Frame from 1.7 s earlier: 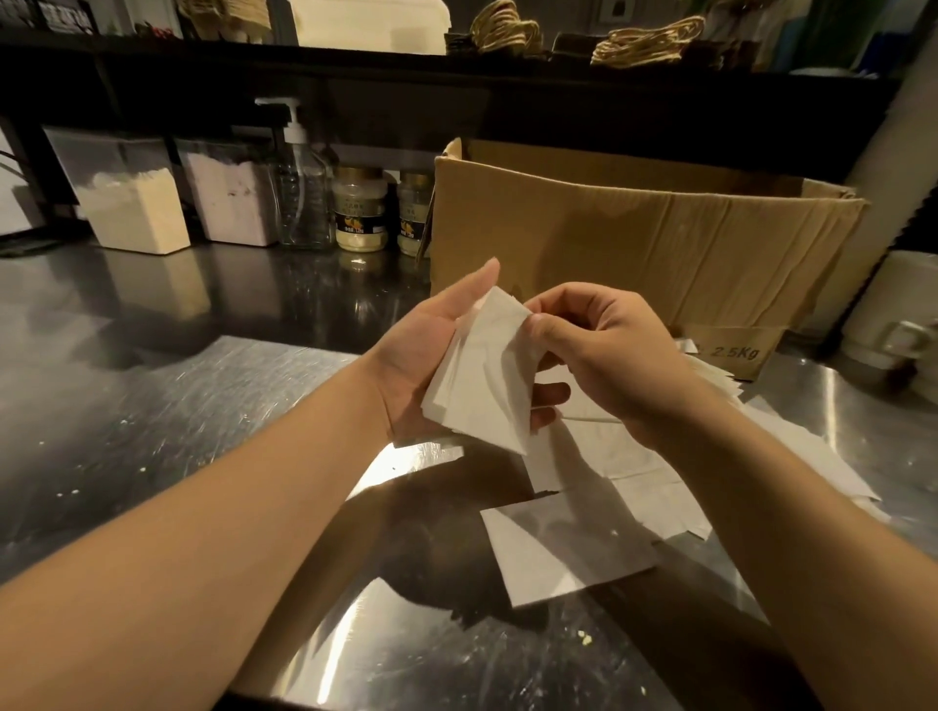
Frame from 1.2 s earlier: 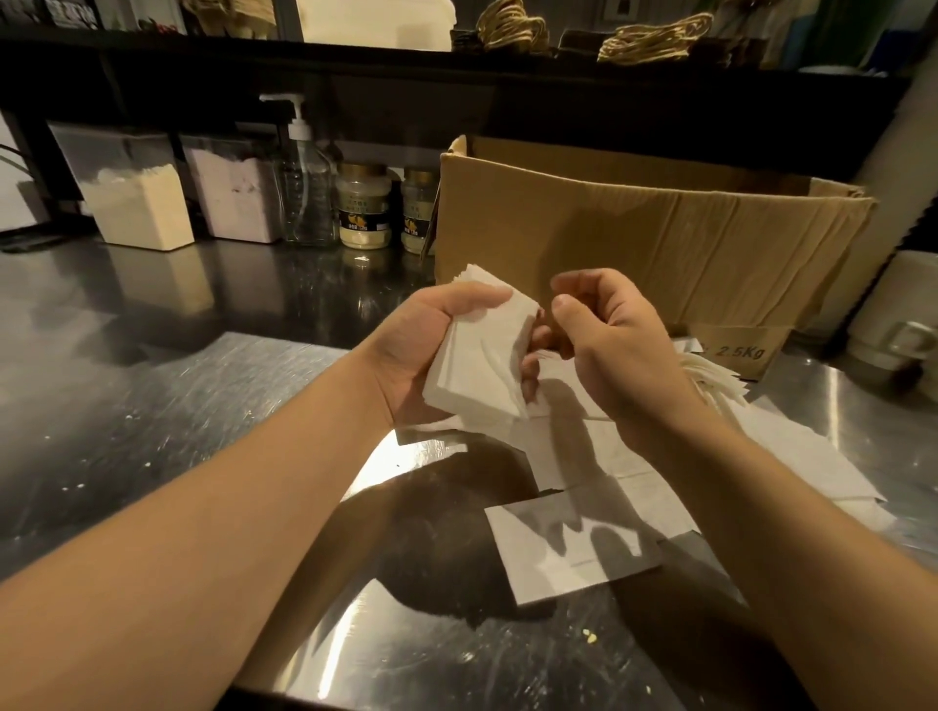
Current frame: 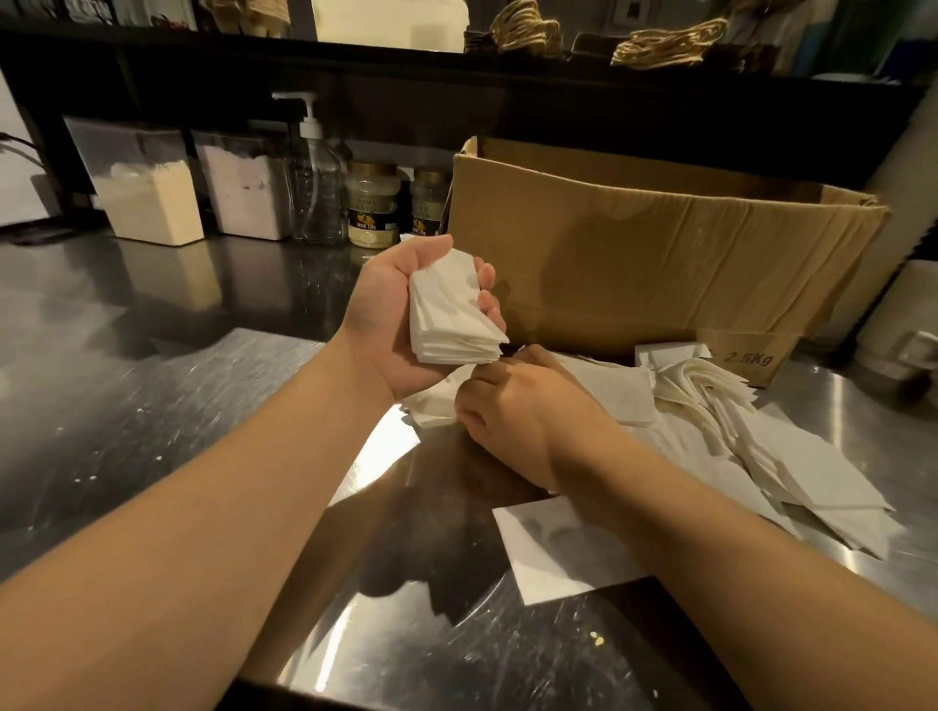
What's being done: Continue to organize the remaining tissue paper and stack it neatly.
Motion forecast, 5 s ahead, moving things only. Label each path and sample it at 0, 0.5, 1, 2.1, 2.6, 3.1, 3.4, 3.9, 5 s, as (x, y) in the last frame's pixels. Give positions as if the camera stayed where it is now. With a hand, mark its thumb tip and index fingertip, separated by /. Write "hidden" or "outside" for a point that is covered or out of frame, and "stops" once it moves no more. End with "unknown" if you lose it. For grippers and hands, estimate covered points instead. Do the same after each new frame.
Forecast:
stack of white tissues: (450, 308) (441, 309) (466, 362) (479, 404) (486, 396) (492, 386) (479, 361) (495, 366) (445, 299)
creased white tissue sheet: (447, 396) (515, 394) (535, 361) (561, 358) (543, 360) (575, 281) (531, 318) (519, 352) hidden
left hand: (459, 246)/(489, 264) (457, 256)/(484, 273) (517, 298)/(531, 316) (537, 321)/(567, 344) unknown
right hand: (458, 400)/(463, 413) (529, 342)/(531, 359) (558, 324)/(544, 323) (570, 312)/(546, 295) (546, 323)/(536, 303) (599, 256)/(597, 240) (554, 284)/(546, 300) (527, 320)/(521, 335) (462, 391)/(452, 382)

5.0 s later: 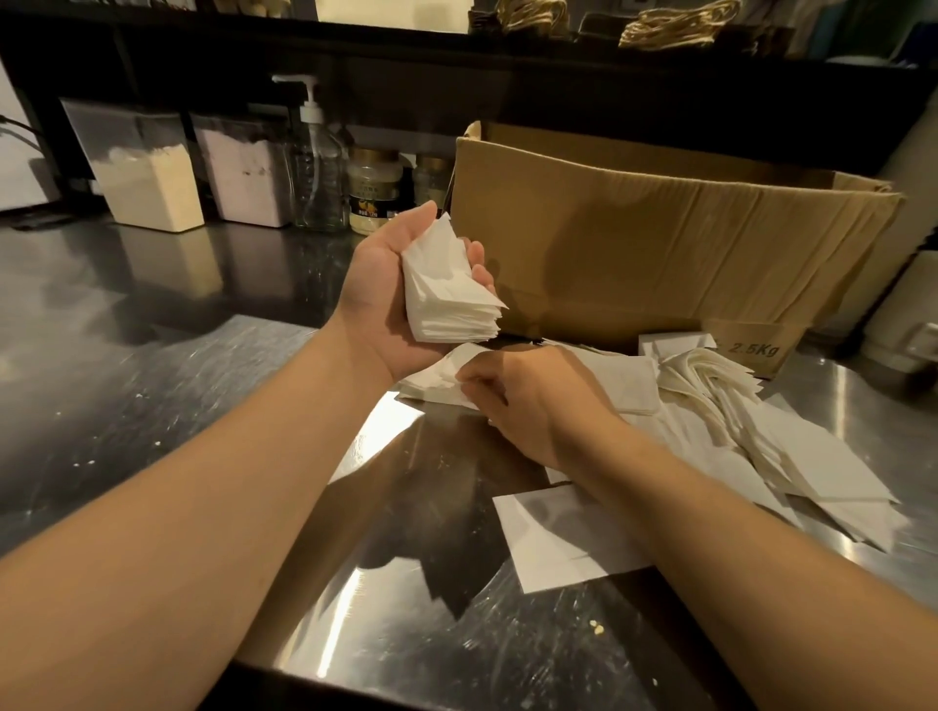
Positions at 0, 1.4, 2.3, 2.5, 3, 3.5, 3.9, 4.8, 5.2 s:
stack of white tissues: (447, 286) (443, 292) (455, 307) (445, 298) (465, 336) (490, 345) (463, 309) (504, 356) (487, 330)
white tissue sheet: (451, 372) (518, 335) (487, 424) (510, 405) (511, 337) (502, 349) hidden hidden hidden
white tissue sheet: hidden hidden hidden (599, 416) (599, 373) (588, 377) (573, 335) (516, 357) hidden
left hand: (441, 213)/(476, 244) (456, 228)/(479, 243) (468, 248)/(489, 264) (461, 237)/(485, 258) (485, 233)/(533, 294) (521, 326)/(534, 314) (468, 243)/(501, 268) (538, 292)/(542, 303) (500, 258)/(528, 289)
right hand: (464, 379)/(453, 371) (554, 335)/(542, 325) (498, 383)/(497, 375) (538, 363)/(535, 362) (560, 289)/(554, 299) (560, 281)/(551, 295) (580, 291)/(579, 285) (537, 291)/(535, 299) (483, 368)/(490, 327)

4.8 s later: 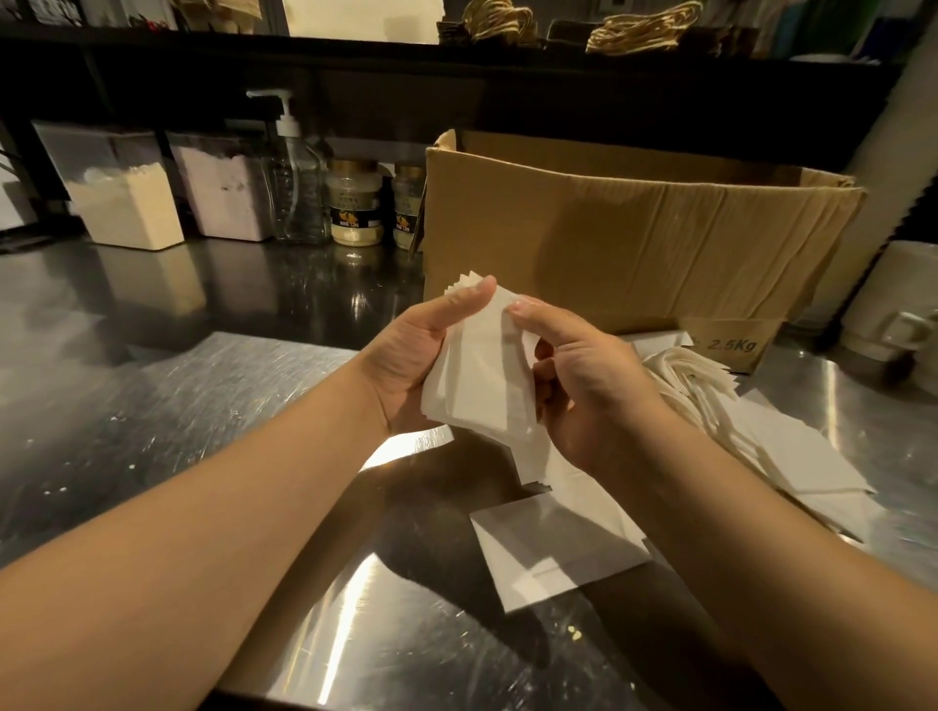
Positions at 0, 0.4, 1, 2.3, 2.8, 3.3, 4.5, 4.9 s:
stack of white tissues: (479, 364) (461, 339) (457, 344) (485, 382) (481, 382) (387, 424) (368, 427) (389, 465)
left hand: (507, 299)/(516, 309) (471, 266)/(502, 296) (465, 273)/(497, 299) (516, 350)/(534, 338) (518, 329)/(535, 350) (380, 465)/(369, 357) (353, 477)/(330, 414) (375, 484)/(371, 440)
right hand: (508, 298)/(508, 306) (456, 377)/(463, 336) (489, 343)/(482, 323) (500, 321)/(509, 284) (496, 361)/(499, 327) (404, 450)/(415, 395) (388, 468)/(397, 385) (416, 490)/(418, 426)

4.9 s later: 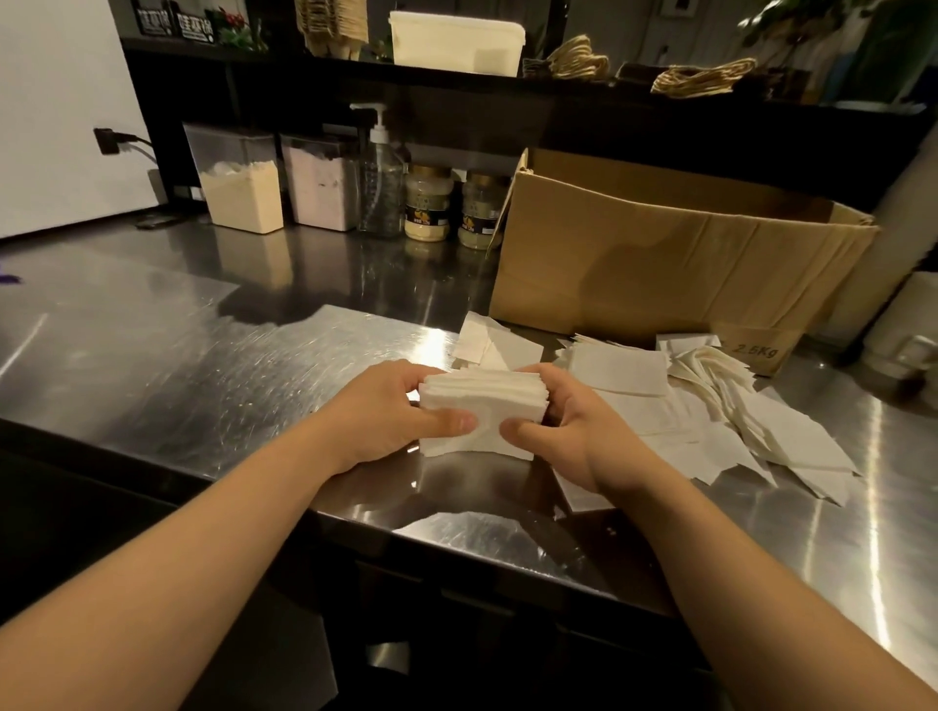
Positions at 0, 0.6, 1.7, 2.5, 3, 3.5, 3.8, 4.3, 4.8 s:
stack of white tissues: (482, 409) (474, 407) (472, 420) (466, 414) (460, 415) (466, 420) (465, 421) (470, 412) (468, 409)
left hand: (473, 421)/(468, 391) (473, 434)/(472, 384) (435, 408)/(459, 397) (459, 418)/(467, 391) (454, 417)/(468, 389) (423, 405)/(466, 393) (427, 407)/(466, 400) (448, 432)/(465, 392) (452, 419)/(452, 340)
right hand: (502, 428)/(505, 383) (493, 424)/(502, 369) (497, 416)/(473, 383) (481, 436)/(470, 407) (473, 420)/(455, 410) (471, 414)/(462, 393) (466, 415)/(463, 392) (470, 433)/(472, 351) (453, 417)/(453, 369)

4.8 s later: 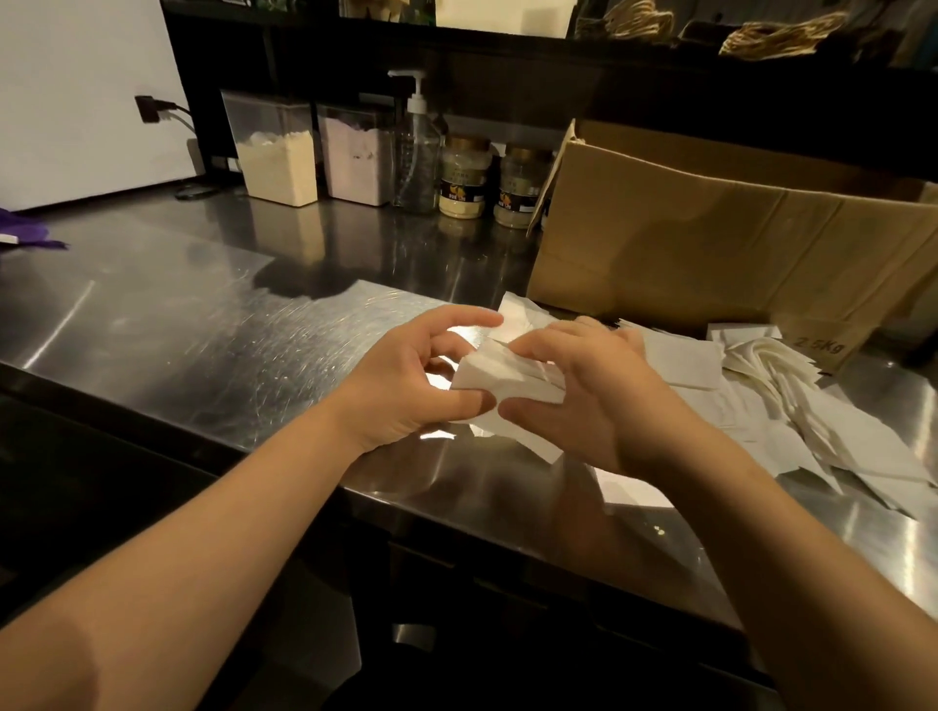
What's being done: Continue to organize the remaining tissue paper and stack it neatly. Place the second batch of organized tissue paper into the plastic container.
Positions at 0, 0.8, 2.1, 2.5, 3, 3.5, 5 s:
stack of white tissues: (509, 393) (501, 387) (499, 378) (503, 381) (507, 386) (549, 304) outside
left hand: (491, 403)/(494, 319) (495, 410)/(498, 358) (498, 397)/(502, 333) (510, 399)/(504, 351) (510, 400)/(505, 361) (534, 317)/(517, 300) outside
right hand: (494, 401)/(494, 351) (517, 409)/(529, 350) (505, 385)/(553, 300) (525, 398)/(522, 362) (528, 408)/(522, 371) (568, 305)/(566, 276) outside

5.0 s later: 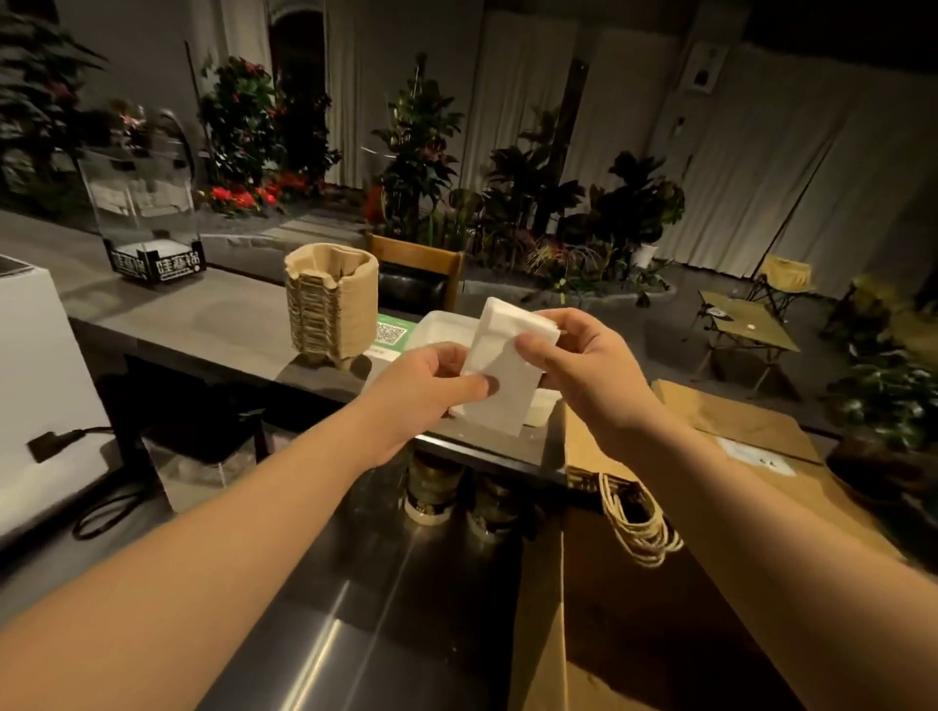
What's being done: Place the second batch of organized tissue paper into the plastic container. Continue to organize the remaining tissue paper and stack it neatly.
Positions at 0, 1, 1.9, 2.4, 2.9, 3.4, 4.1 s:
stack of white tissues: (506, 364) (489, 343) (507, 360) (490, 357) (490, 357) hidden hidden
left hand: (491, 382)/(489, 365) (481, 351)/(472, 345) (504, 352)/(507, 335) (557, 389)/(540, 423) outside outside outside
right hand: (518, 339)/(524, 325) (495, 324)/(496, 329) (525, 343)/(522, 338) (583, 384)/(575, 406) outside outside outside

